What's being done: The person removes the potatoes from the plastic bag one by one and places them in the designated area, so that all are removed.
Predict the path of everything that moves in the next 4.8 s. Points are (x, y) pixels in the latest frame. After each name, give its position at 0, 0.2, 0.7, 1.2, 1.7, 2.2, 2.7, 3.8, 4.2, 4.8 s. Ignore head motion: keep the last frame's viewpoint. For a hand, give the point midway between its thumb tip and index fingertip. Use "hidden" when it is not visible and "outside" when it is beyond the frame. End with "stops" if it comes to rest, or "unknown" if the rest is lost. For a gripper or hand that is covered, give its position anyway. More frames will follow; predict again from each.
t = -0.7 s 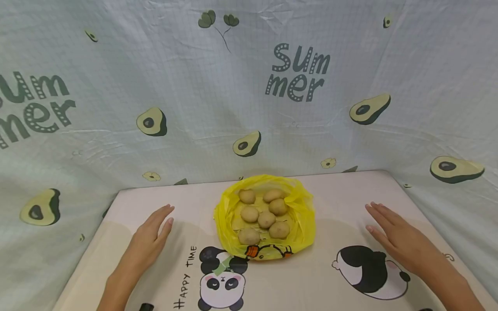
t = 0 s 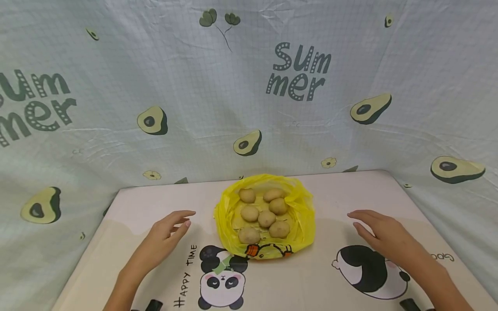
left hand: (190, 217) (198, 217) (208, 211) (212, 208) (215, 206) (217, 206) (222, 205) (234, 210) (241, 213) (250, 231)
right hand: (346, 221) (338, 221) (322, 216) (307, 213) (301, 215) (298, 214) (297, 212) (293, 207) (294, 200) (296, 207)

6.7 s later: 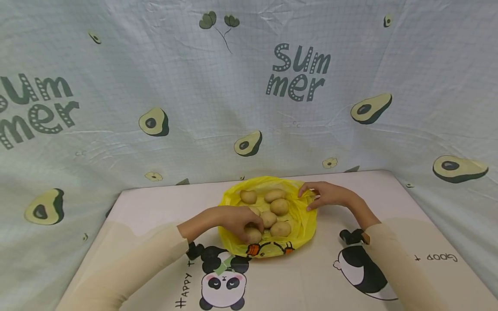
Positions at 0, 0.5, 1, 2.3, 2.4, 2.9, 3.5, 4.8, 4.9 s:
large oval potato: (252, 236) (252, 234) (250, 231) (252, 219) (251, 219) (245, 220) (230, 221) (194, 201) (192, 201)
left hand: (251, 238) (252, 236) (249, 234) (260, 225) (259, 225) (253, 224) (237, 224) (202, 201) (200, 201)

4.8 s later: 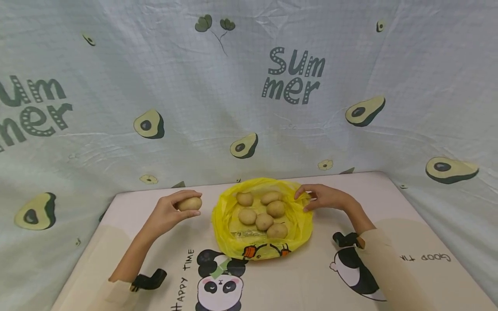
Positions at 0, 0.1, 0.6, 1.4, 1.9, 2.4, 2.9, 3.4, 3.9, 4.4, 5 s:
large oval potato: (190, 204) (188, 204) (178, 204) (170, 207) (168, 207) (166, 208) (169, 207) (169, 205) (170, 204) (171, 209) (170, 210)
left hand: (198, 203) (196, 203) (186, 202) (176, 205) (173, 205) (170, 206) (171, 205) (172, 203) (173, 203) (174, 207) (180, 201)

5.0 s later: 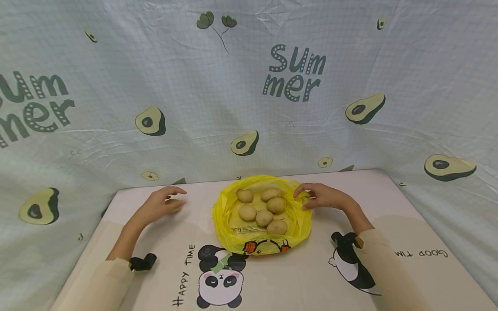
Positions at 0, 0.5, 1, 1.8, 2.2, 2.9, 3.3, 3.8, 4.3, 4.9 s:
small oval potato: (247, 213) (247, 213) (247, 213) (247, 213) (247, 213) (248, 213) (248, 212) (248, 213) (246, 206) (238, 203)
left hand: (182, 198) (200, 198) (215, 206) (243, 213) (250, 215) (249, 218) (250, 217) (250, 218) (250, 209) (242, 208)

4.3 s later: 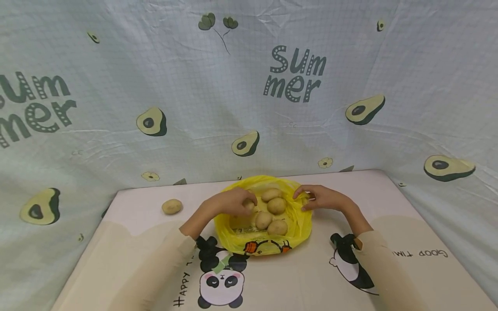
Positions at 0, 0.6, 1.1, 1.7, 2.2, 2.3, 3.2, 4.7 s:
small oval potato: (247, 206) (239, 204) (238, 202) (225, 200) (211, 199) (210, 199) (184, 202) (156, 202)
left hand: (250, 210) (243, 208) (244, 207) (232, 203) (216, 202) (215, 202) (187, 204) (162, 202)

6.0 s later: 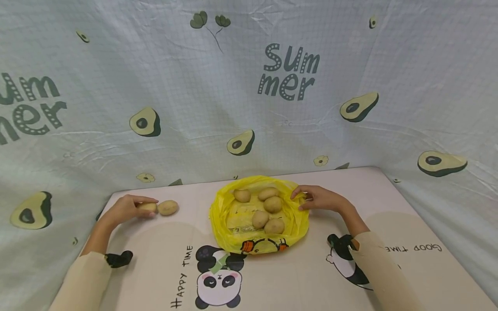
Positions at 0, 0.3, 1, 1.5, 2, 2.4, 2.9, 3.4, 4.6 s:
left hand: (154, 207) (154, 211) (154, 210) (153, 207) (166, 196) (182, 198) (187, 202) (198, 205) (218, 206)

